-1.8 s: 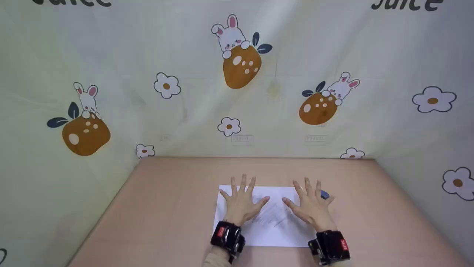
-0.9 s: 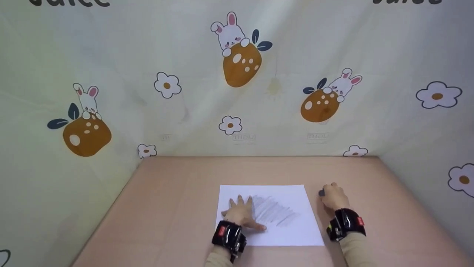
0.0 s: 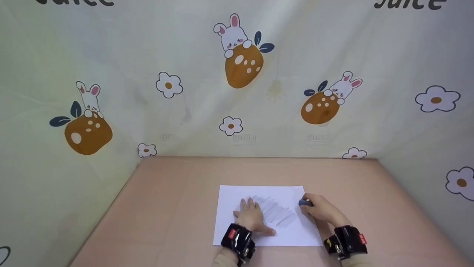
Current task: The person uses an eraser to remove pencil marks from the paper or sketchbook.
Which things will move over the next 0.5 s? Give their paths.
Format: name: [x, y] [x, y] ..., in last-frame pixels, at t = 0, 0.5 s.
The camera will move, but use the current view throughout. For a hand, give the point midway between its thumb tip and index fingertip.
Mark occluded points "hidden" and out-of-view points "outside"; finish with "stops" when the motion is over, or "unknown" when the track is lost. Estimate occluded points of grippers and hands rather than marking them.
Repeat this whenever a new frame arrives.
left hand: [263, 220] [268, 230]

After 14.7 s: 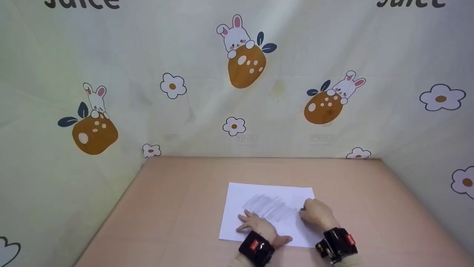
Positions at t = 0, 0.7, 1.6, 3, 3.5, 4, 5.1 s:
small blue-gray eraser: hidden [301, 203] [295, 211] [297, 212] [300, 211] [299, 204] [290, 211]
left hand: [271, 231] [282, 222] [288, 221] stops

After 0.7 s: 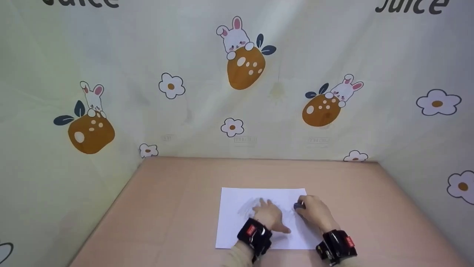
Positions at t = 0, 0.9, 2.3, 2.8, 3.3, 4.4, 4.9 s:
small blue-gray eraser: [298, 205] [292, 213] [294, 214] [297, 213] [296, 207] [286, 213] [288, 214]

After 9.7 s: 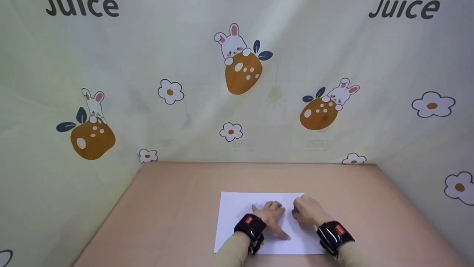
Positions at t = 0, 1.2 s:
small blue-gray eraser: [295, 212] [286, 218]
left hand: [285, 226] [262, 228]
right hand: [295, 217] [284, 222]

